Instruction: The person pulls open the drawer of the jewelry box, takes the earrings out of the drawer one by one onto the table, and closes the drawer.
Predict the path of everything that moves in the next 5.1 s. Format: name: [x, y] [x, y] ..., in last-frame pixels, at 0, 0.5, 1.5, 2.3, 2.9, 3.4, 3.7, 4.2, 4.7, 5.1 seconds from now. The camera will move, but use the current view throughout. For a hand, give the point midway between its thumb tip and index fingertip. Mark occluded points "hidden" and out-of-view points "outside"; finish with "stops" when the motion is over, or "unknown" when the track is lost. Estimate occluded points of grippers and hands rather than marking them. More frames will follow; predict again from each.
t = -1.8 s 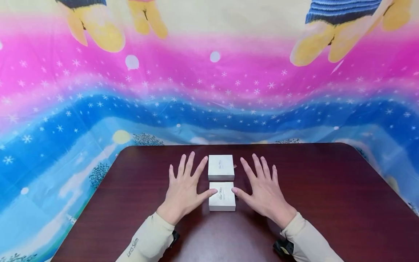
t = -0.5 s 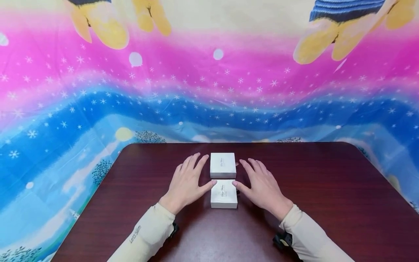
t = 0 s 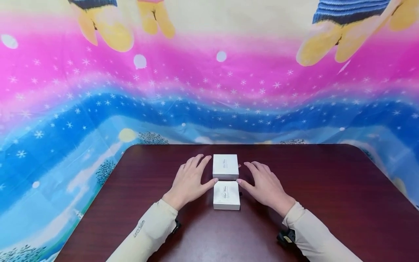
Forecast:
left hand: [216, 168] [217, 167] [219, 165] [223, 163] stops
right hand: [244, 173] [245, 171] [243, 171] [241, 171] [241, 170] [242, 168] [241, 167] [243, 164] stops

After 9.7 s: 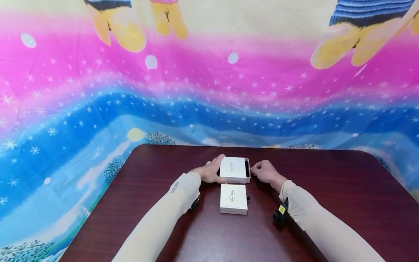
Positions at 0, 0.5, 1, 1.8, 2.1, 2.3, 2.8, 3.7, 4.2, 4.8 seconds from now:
right hand: [254, 173] [254, 173] [256, 173] [257, 173] [258, 173] [259, 173] [261, 173] [265, 174] stops

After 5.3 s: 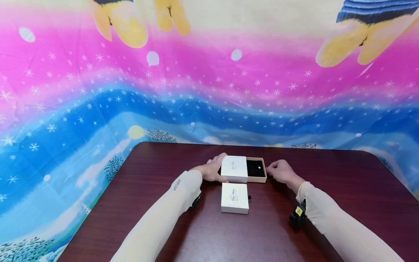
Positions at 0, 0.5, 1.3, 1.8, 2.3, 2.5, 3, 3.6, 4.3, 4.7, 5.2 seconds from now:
right hand: [270, 173] [271, 172] [273, 173] [274, 173] [275, 174] [276, 174] [277, 174] [276, 173] [277, 171] [277, 169] [279, 165]

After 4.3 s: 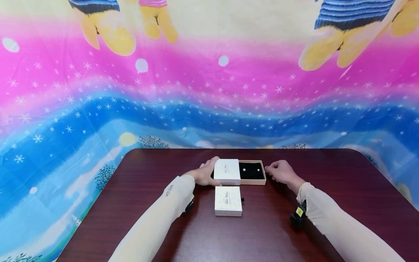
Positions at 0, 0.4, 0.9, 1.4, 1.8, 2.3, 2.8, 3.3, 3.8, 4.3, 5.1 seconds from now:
right hand: [268, 172] [268, 170] [270, 166] [268, 163] [264, 164] [260, 165] [256, 167] [253, 168] [249, 169] [248, 170] [247, 172]

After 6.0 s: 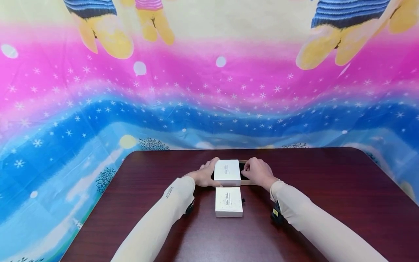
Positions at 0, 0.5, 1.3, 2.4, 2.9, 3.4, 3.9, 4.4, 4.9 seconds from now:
small pearl earring: hidden hidden hidden hidden [246, 168] [248, 167] [249, 164] [252, 161] [255, 159]
right hand: [246, 174] [246, 172] [246, 172] [246, 171] [248, 171] [250, 168] [252, 166] [254, 163] [258, 160]

